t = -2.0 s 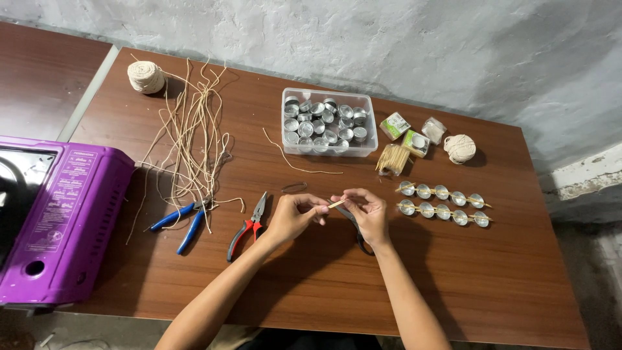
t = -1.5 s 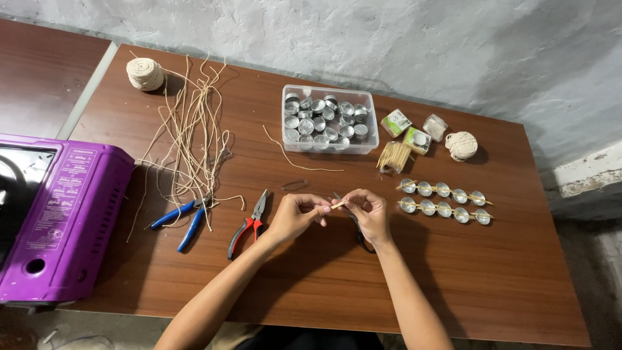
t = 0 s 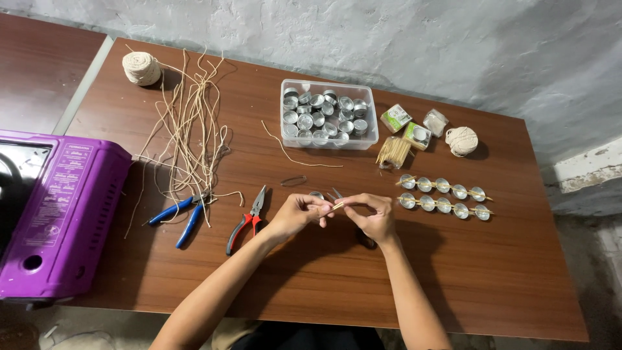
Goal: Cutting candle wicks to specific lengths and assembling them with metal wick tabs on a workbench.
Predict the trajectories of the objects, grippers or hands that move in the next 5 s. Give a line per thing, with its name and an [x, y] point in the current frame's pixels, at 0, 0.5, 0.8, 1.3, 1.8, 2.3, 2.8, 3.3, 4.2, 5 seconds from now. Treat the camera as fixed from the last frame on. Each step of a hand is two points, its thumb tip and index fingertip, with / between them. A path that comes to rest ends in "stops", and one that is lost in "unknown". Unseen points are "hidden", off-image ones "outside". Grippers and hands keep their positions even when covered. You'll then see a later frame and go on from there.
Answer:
wooden toothpick wick holder: [338, 206] [335, 205] [337, 203] [331, 208] [325, 208] [326, 207] [326, 205] [324, 205] [324, 204] [320, 199]
left hand: [331, 208]/[333, 205] [330, 208]/[331, 203] [327, 208]/[328, 204] [328, 213]/[329, 209] [319, 208]/[315, 211] [321, 207]/[319, 211] [321, 204]/[321, 211] [320, 204]/[321, 212] [318, 202]/[320, 210] [317, 195]/[316, 200]
right hand: [340, 205]/[340, 202] [335, 208]/[331, 206] [333, 206]/[332, 198] [336, 209]/[330, 210] [334, 206]/[330, 207] [336, 207]/[329, 204] [335, 205]/[330, 203] [333, 204]/[329, 203] [332, 204]/[329, 202] [328, 201]/[325, 198]

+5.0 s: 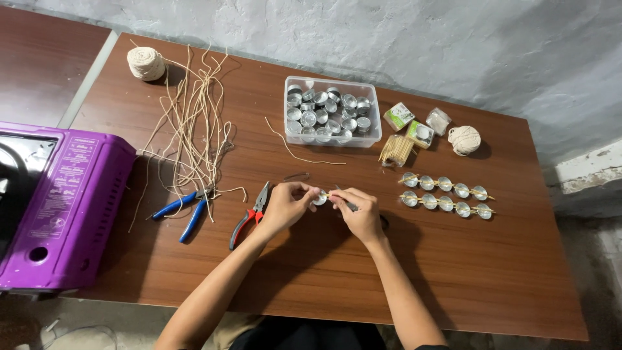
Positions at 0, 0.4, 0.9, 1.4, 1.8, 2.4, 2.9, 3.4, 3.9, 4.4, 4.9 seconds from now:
left hand: [320, 191]/[319, 196] [313, 188]/[309, 193] [313, 189]/[308, 194] [311, 192]/[304, 195] [311, 190]/[303, 193] [310, 193]/[304, 195] stops

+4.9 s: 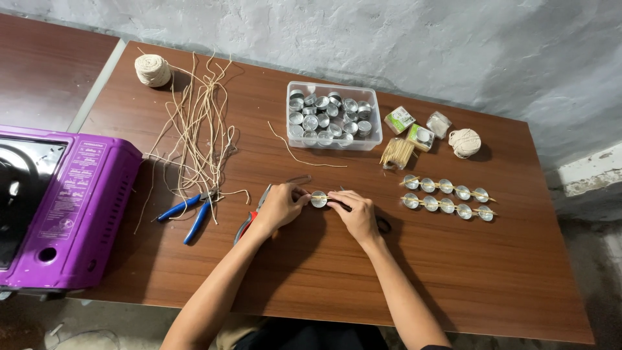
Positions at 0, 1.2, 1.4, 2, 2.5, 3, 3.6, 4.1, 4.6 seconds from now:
wooden toothpick wick holder: [319, 197] [320, 198] [335, 197] [421, 214] [478, 234] [500, 236] [495, 230] stops
small metal tealight cup: [319, 199] [320, 199] [334, 198] [417, 214] [473, 233] [496, 236] [491, 230] stops
left hand: [308, 198]/[306, 196] [310, 219]/[299, 194] [310, 218]/[302, 194] [321, 210]/[314, 187] [326, 210]/[320, 188] [317, 214]/[313, 192] [307, 217]/[302, 197] [309, 217]/[304, 197] [310, 217]/[313, 180]
right hand: [329, 202]/[326, 196] [322, 210]/[320, 182] [337, 211]/[335, 182] [415, 226]/[425, 194] [470, 245]/[482, 216] [495, 249]/[507, 220] [489, 242]/[517, 225] [490, 243]/[522, 223] [491, 240]/[519, 220]

